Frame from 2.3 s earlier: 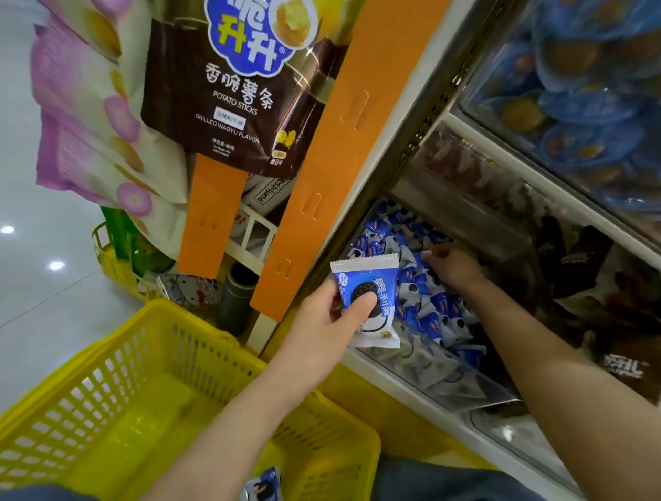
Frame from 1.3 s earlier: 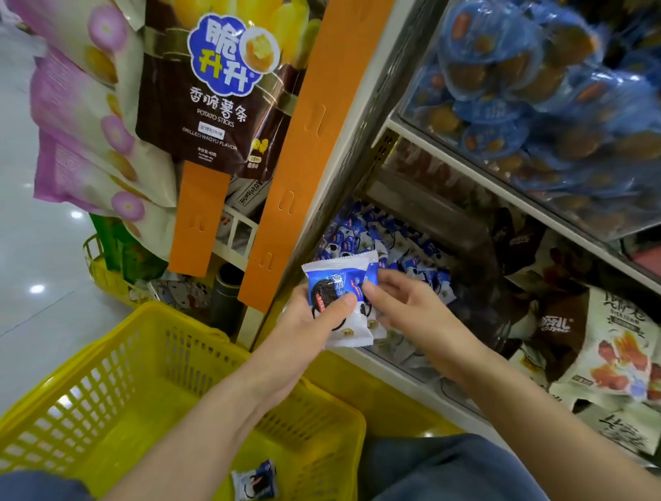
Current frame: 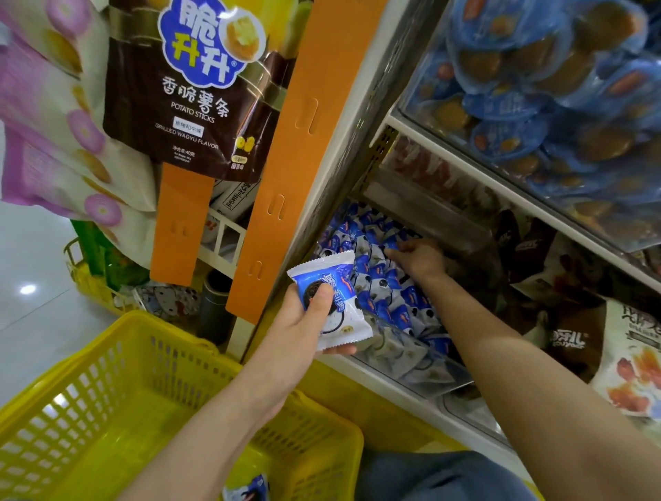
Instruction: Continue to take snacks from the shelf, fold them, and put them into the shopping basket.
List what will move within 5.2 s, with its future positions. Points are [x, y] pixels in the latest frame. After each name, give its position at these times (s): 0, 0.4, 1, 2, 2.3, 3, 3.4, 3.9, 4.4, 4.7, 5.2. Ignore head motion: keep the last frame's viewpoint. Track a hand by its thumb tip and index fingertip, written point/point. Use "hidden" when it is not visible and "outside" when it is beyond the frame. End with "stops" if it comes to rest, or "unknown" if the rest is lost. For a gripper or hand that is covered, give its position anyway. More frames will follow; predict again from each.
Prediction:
blue and white cookie packet: [330, 301] [328, 320] [296, 352] [254, 341] [254, 401] [284, 390] [259, 349] [281, 351] [272, 359] [245, 359] [252, 363]
left hand: [330, 283]/[334, 264] [328, 304]/[332, 284] [299, 328]/[300, 329] [222, 329]/[233, 322] [243, 362]/[253, 373] [269, 353]/[272, 359] [253, 331]/[282, 337] [270, 351]/[268, 325] [271, 376]/[279, 340] [228, 351]/[214, 330] [233, 362]/[244, 342]
right hand: [383, 247]/[393, 248] [396, 231]/[390, 229] [305, 324]/[300, 321] [277, 356]/[283, 358] [257, 386]/[258, 357] [292, 353]/[295, 359] [269, 393]/[270, 383] [291, 338]/[287, 328] [277, 335]/[273, 338] [258, 367]/[263, 328] [251, 358]/[245, 335]

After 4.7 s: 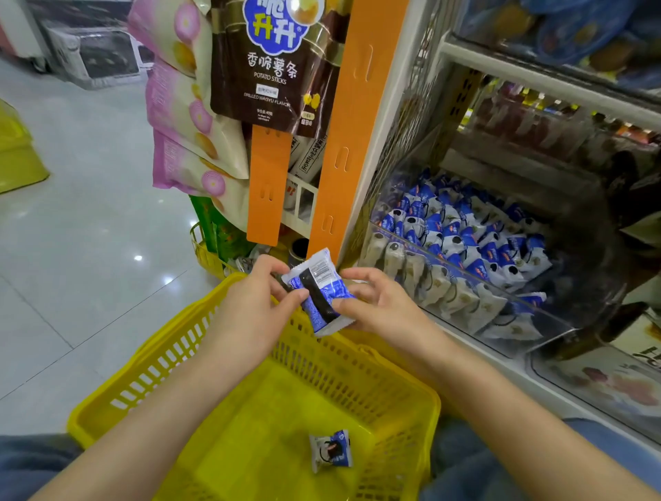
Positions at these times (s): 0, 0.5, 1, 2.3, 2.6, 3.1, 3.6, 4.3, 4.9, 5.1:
blue and white cookie packet: [318, 292] [323, 294] [327, 291] [362, 274] [399, 252] [400, 211] [399, 204] [386, 199] [432, 204] [477, 178]
blue and white cookie packet: hidden hidden hidden hidden hidden hidden hidden [433, 200] [392, 219] [383, 215]
left hand: [304, 285]/[292, 266] [308, 292]/[315, 270] [325, 312]/[313, 300] [368, 272]/[364, 245] [382, 244]/[399, 224] [414, 200]/[417, 180] [394, 195]/[408, 183] [423, 212]/[410, 187] [426, 222]/[405, 192] [402, 213]/[393, 189]
right hand: [329, 299]/[334, 270] [323, 291]/[318, 272] [327, 272]/[321, 277] [366, 266]/[362, 256] [406, 241]/[404, 229] [444, 202]/[439, 182] [485, 219]/[496, 234] [446, 186]/[434, 191] [430, 210]/[417, 217] [488, 173]/[483, 184]

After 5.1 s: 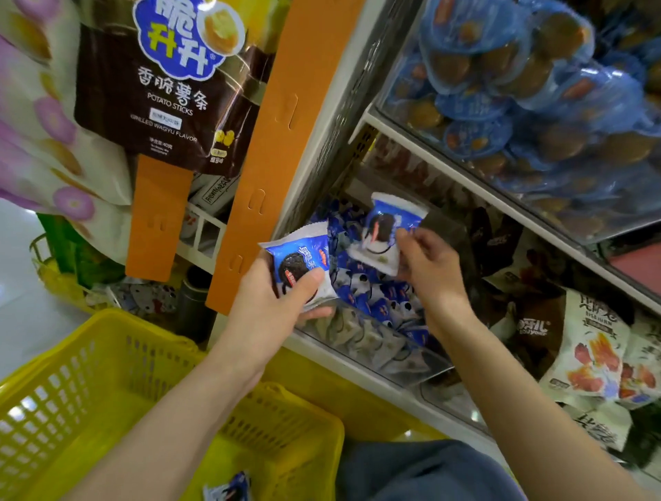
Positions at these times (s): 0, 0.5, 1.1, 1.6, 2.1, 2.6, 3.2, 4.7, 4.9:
blue and white cookie packet: [302, 269] [307, 264] [317, 283] [289, 334] [267, 358] [261, 334] [258, 384] [262, 337] [260, 346]
left hand: [322, 270]/[312, 241] [327, 266]/[315, 241] [320, 267]/[325, 257] [294, 307]/[300, 302] [289, 325]/[280, 334] [232, 309]/[250, 316] [260, 337]/[265, 359] [251, 328]/[252, 301] [267, 344]/[260, 315]
right hand: [396, 229]/[391, 239] [386, 259]/[392, 271] [379, 219]/[368, 224] [299, 294]/[291, 300] [283, 321]/[281, 323] [269, 360]/[268, 337] [264, 348]/[264, 347] [278, 323]/[276, 321] [270, 334]/[276, 336]

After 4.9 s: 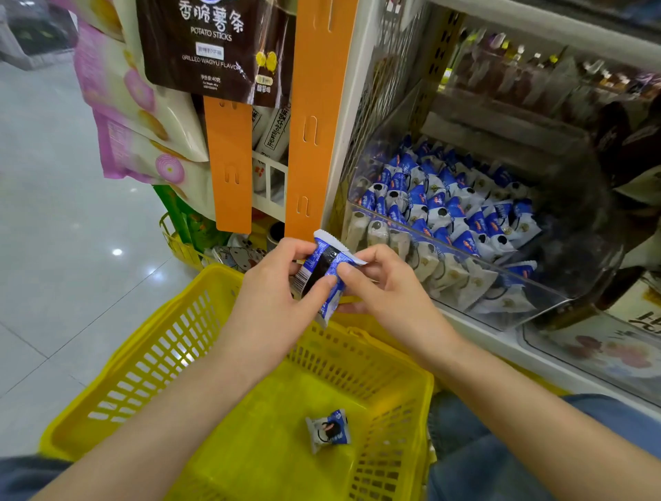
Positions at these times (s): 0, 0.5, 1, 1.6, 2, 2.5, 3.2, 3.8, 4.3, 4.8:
blue and white cookie packet: [327, 276] [328, 277] [323, 289] [337, 265] [393, 241] [408, 187] [395, 183] [390, 187] [418, 181] [446, 176]
blue and white cookie packet: hidden hidden hidden hidden hidden hidden hidden hidden [396, 197] [384, 189]
left hand: [334, 274]/[325, 246] [338, 284]/[341, 255] [316, 267]/[323, 262] [316, 240]/[342, 241] [411, 252]/[409, 223] [404, 184]/[411, 174] [389, 178]/[396, 169] [387, 179]/[390, 167] [417, 189]/[411, 171] [400, 186]/[403, 164]
right hand: [336, 265]/[342, 267] [338, 258]/[334, 262] [320, 280]/[319, 269] [339, 264]/[351, 217] [404, 208]/[394, 220] [496, 179]/[490, 178] [497, 211]/[506, 205] [512, 154]/[514, 150] [430, 163]/[424, 164] [456, 157]/[449, 186]

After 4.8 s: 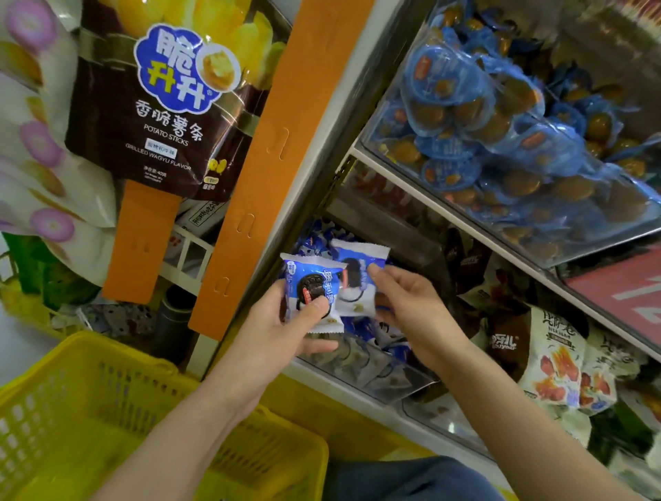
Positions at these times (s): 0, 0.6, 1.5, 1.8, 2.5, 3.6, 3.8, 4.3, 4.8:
blue and white cookie packet: [356, 278] [389, 278] hidden hidden hidden hidden hidden hidden hidden
blue and white cookie packet: [313, 293] [307, 283] [312, 295] [318, 309] [265, 363] [254, 387] [260, 400] [274, 362] [250, 357]
left hand: [328, 296]/[329, 273] [318, 284]/[317, 263] [317, 292]/[321, 280] [324, 305]/[330, 288] [260, 319]/[278, 326] [236, 342]/[247, 359] [254, 351]/[256, 378] [242, 337]/[251, 353] [247, 343]/[268, 342]
right hand: [366, 266]/[357, 285] [389, 268]/[394, 269] [370, 249]/[363, 256] [341, 282]/[320, 294] [274, 327]/[273, 336] [251, 382]/[251, 361] [260, 363]/[258, 365] [285, 342]/[282, 338] [273, 356]/[271, 339]

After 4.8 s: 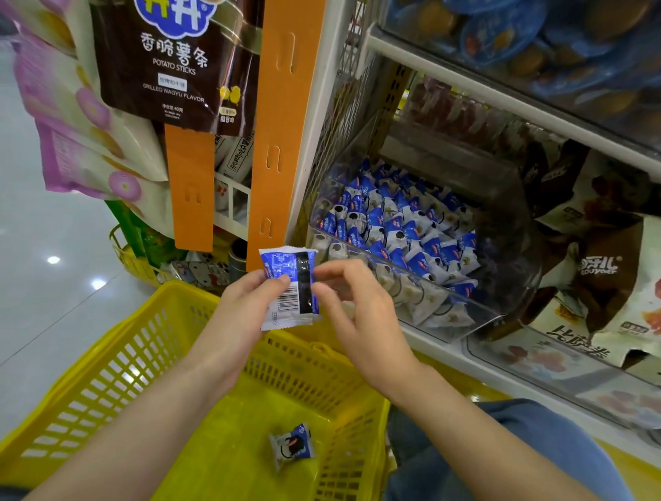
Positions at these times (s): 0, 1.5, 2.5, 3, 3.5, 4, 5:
blue and white cookie packet: [289, 287] [303, 292] [457, 202] hidden hidden hidden hidden
left hand: [288, 277]/[307, 274] [307, 277]/[320, 263] [370, 243]/[368, 257] [373, 236]/[378, 244] [364, 250]/[363, 256] [360, 243]/[359, 256] [343, 244]/[341, 221]
right hand: [309, 284]/[308, 270] [300, 306]/[325, 235] [453, 208]/[462, 192] [443, 226]/[454, 221] [430, 193]/[427, 194] [360, 164]/[369, 175] [364, 211]/[365, 195]

